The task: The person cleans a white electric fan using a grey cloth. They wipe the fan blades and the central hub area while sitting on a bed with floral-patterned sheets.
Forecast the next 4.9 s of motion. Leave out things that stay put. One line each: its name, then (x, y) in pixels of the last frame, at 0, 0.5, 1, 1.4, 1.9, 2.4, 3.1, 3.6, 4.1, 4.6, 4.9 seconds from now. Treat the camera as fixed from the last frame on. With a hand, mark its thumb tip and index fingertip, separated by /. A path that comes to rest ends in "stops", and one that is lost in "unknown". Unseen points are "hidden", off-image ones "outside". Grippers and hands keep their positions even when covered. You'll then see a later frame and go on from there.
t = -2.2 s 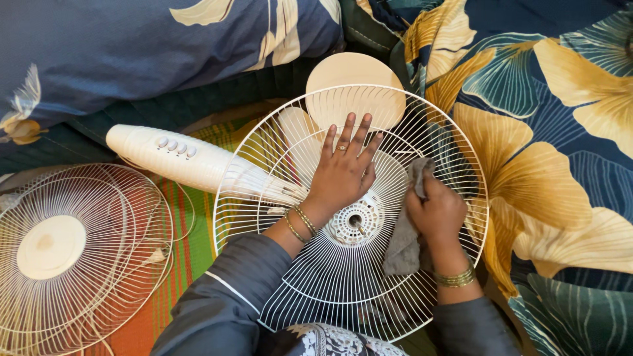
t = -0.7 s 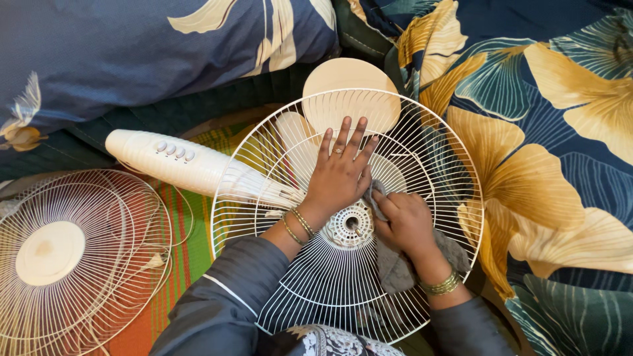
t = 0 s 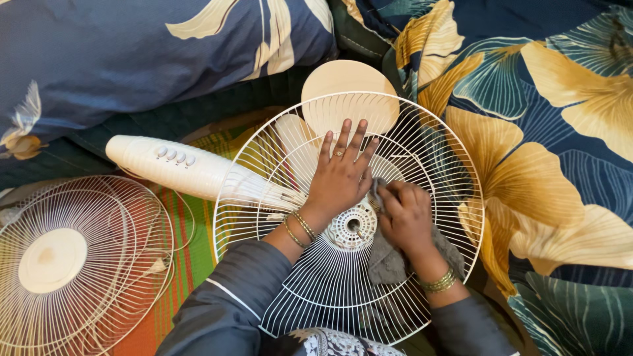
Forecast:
grey cloth: (396, 247) (399, 228) (390, 240) (394, 237) (404, 233) (402, 247) (399, 270) (396, 266) (398, 265) (457, 186) (451, 190)
white electric fan body with rear grille: (352, 224) (352, 225) (351, 228) (353, 229) (354, 235) (354, 243) (369, 238) (373, 230) (368, 232) (369, 225) (369, 219)
left hand: (367, 170)/(376, 137) (367, 170)/(376, 138) (366, 172)/(375, 139) (367, 173)/(376, 141) (372, 180)/(377, 151) (367, 212)/(378, 191) (377, 226)/(393, 213) (374, 220)/(389, 209) (372, 216)/(390, 203) (370, 216)/(389, 200) (374, 220)/(388, 221)
right hand: (388, 204)/(381, 187) (417, 192)/(422, 170) (401, 196)/(397, 182) (410, 198)/(407, 182) (427, 200)/(447, 182) (425, 211)/(454, 200) (417, 238)/(436, 225) (413, 238)/(429, 222) (399, 236)/(399, 218) (420, 143)/(424, 125) (398, 165)/(411, 143)

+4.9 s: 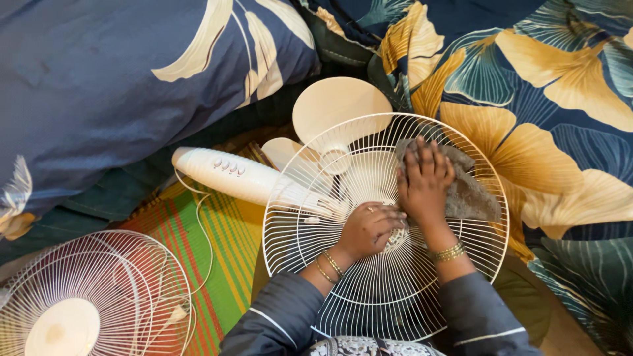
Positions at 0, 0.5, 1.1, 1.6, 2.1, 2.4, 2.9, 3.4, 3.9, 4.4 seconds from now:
grey cloth: (455, 186) (449, 202) (448, 164) (435, 187) (378, 173) (362, 183) (394, 174) (384, 184) (383, 188) (352, 208)
white electric fan body with rear grille: (386, 227) (389, 227) (388, 220) (389, 223) (380, 230) (382, 234) (385, 241) (383, 241) stops
left hand: (391, 228)/(404, 226) (390, 238)/(394, 240) (392, 231)/(396, 234) (391, 239)/(394, 234) (396, 244)/(401, 226) (388, 244)/(392, 242) (388, 247)/(392, 248) (378, 248)/(390, 249) (353, 213)/(322, 182) (322, 202)/(325, 203)
right hand: (400, 172)/(408, 150) (406, 208)/(396, 193) (410, 129)/(405, 119) (388, 166)/(389, 154) (312, 149)/(306, 138) (342, 135)/(351, 125) (423, 163)/(427, 139) (398, 202)/(413, 179) (391, 230)/(391, 205) (390, 223)/(402, 195)

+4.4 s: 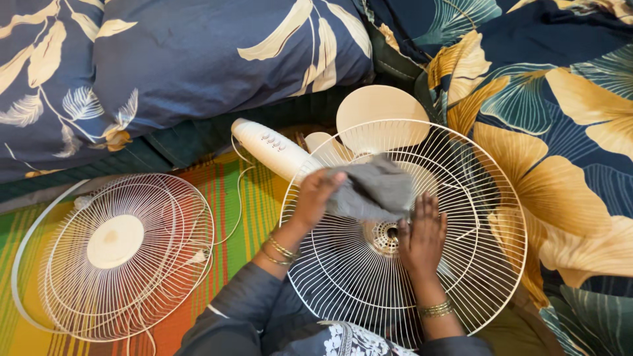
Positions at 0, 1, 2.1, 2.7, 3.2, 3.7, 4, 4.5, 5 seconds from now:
grey cloth: (368, 190) (333, 198) (340, 238) (356, 254) (366, 280) (357, 226) (348, 201) (349, 208) (346, 221)
left hand: (342, 176)/(345, 181) (323, 171)/(318, 171) (390, 228)/(394, 214) (371, 263)/(367, 242) (388, 282)/(376, 268) (348, 174)/(340, 172) (355, 156)/(340, 140) (358, 171)/(351, 152) (358, 191)/(352, 165)
right hand: (403, 220)/(422, 198) (400, 217)/(415, 195) (373, 256)/(378, 229) (378, 248)/(382, 243) (377, 257)/(375, 242) (361, 236)/(366, 225) stops

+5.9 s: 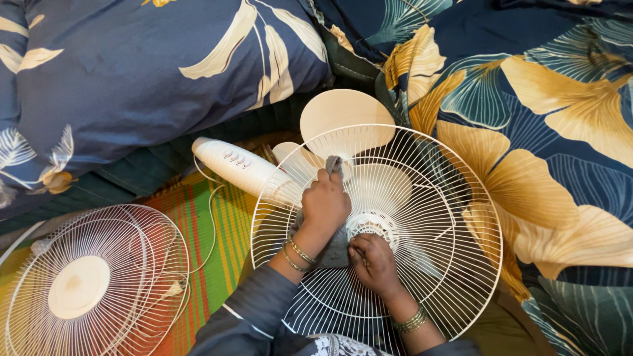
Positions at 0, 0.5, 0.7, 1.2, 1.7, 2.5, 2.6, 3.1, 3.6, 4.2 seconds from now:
grey cloth: (332, 229) (324, 241) (324, 240) (317, 252) (310, 262) (333, 220) (332, 219) (338, 249) (327, 239) (326, 240)
left hand: (342, 194)/(333, 184) (342, 211)/(332, 199) (344, 206)/(334, 197) (343, 234)/(334, 221) (342, 245)/(342, 237) (383, 225)/(387, 223) (385, 223)/(388, 220) (357, 219)/(352, 208) (358, 213)/(354, 211) (355, 220)/(352, 215)
right hand: (350, 249)/(353, 241) (350, 250)/(353, 242) (350, 250)/(353, 242) (352, 249)/(354, 242) (353, 252)/(356, 243) (356, 257)/(359, 252) stops

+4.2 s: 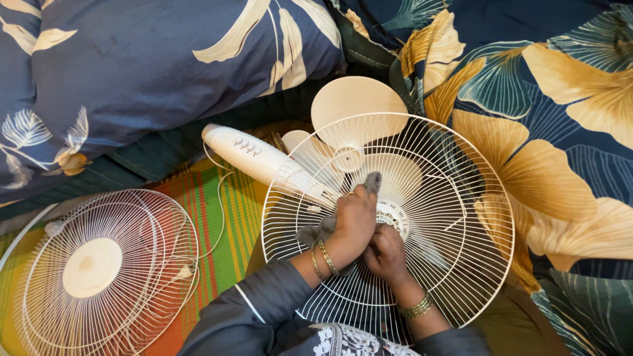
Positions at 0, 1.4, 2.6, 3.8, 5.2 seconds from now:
grey cloth: (336, 225) (310, 288) (334, 278) (351, 237) (350, 247)
left hand: (367, 206)/(363, 201) (321, 274)/(317, 269) (341, 274)/(338, 264) (367, 219)/(376, 195) (365, 220)/(367, 192)

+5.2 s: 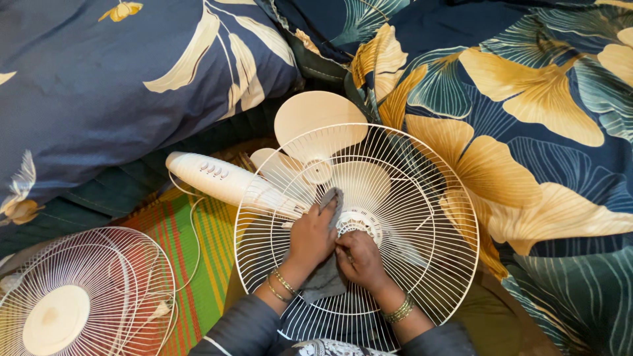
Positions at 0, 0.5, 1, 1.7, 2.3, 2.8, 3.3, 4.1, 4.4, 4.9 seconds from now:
grey cloth: (322, 259) (321, 257) (326, 229) (373, 212) (354, 203) (340, 205) (374, 196) (369, 201) (354, 207) (324, 239)
left hand: (334, 230)/(332, 203) (336, 225)/(358, 197) (366, 216)/(394, 193) (402, 214)/(421, 183) (372, 186)/(358, 157) (344, 185)/(321, 158) (386, 173)/(378, 131) (372, 183)/(357, 141) (342, 189)/(325, 152) (312, 244)/(300, 208)

